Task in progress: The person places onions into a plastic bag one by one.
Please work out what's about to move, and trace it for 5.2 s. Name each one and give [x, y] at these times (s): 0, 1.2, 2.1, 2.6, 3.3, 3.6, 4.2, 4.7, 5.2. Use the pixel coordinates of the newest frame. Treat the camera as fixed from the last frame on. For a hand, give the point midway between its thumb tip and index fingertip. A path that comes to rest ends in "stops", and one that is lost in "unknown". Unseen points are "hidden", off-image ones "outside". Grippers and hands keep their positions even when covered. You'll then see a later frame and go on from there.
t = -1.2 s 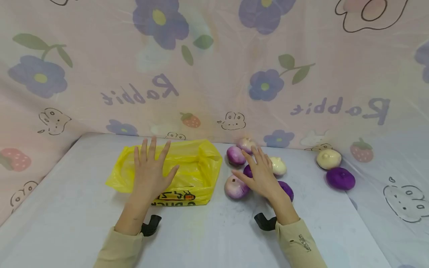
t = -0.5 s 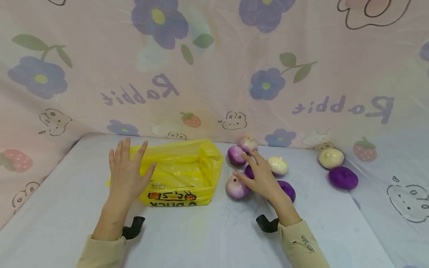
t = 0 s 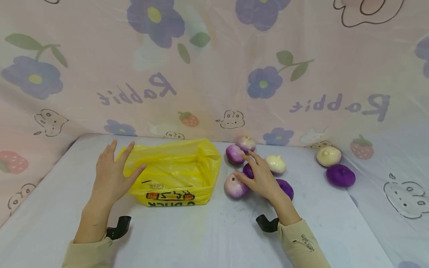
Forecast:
large purple and white onion: [236, 186] [236, 186] [234, 187] [233, 187] [240, 169] [235, 161] [216, 156] [204, 161] [198, 166]
left hand: [138, 155] [129, 156] [130, 155] stops
right hand: [241, 165] [238, 176] [235, 185] [235, 185] [240, 167] [236, 159] [214, 155] [200, 161] [194, 167]

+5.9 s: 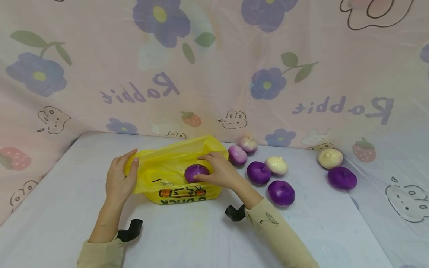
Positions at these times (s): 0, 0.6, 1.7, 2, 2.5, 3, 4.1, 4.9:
light purple onion: [237, 156] [237, 156] [237, 154] [237, 154] [237, 154] [236, 155] [239, 148] [228, 139]
right hand: [198, 169] [213, 158] [237, 149] [238, 150] [236, 151] [235, 153] [241, 146] [230, 136]

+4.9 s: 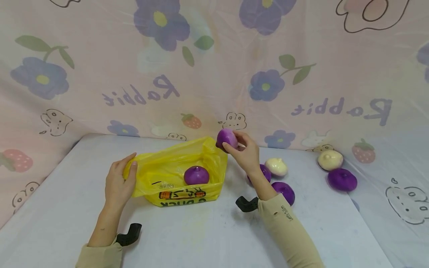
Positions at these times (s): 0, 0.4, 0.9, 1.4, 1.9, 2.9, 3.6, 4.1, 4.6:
light purple onion: [227, 140] [213, 140] [197, 145] [191, 151] [191, 155] [187, 159] stops
right hand: [229, 137] [215, 136] [200, 142] [193, 148] [191, 153] [210, 152] [229, 153] [244, 156] [252, 161]

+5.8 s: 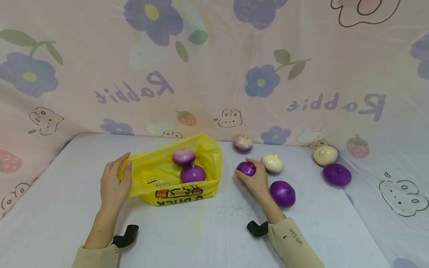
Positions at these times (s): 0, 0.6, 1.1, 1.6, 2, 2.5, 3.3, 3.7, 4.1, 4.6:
dark purple onion: [246, 170] [242, 161] [232, 151] [214, 147] [202, 149] [189, 155] [169, 171] [167, 178] stops
right hand: [244, 166] [240, 156] [229, 145] [210, 142] [198, 145] [184, 151] [163, 170] [164, 171] [177, 165] [199, 150]

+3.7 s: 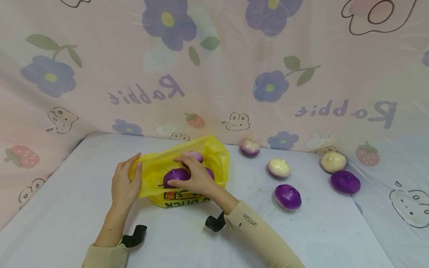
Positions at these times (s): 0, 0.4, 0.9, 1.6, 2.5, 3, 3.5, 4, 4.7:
pale pink and white onion: [249, 147] [249, 147] [249, 147] [249, 147] [249, 147] [249, 146] [249, 144] [244, 139] [219, 137]
right hand: [173, 172] [186, 166] [207, 152] [239, 139] [249, 142] [250, 143] [253, 142] [249, 135] [223, 133]

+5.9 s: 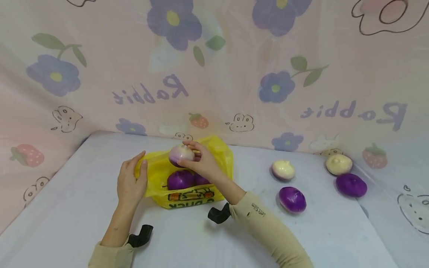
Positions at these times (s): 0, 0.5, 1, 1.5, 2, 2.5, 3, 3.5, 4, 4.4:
pale pink and white onion: [181, 156] [175, 159] [173, 165] stops
right hand: [182, 152] [174, 156] [186, 154] [208, 148] [231, 146] [251, 150] [276, 154] [284, 159] [282, 162] [280, 161]

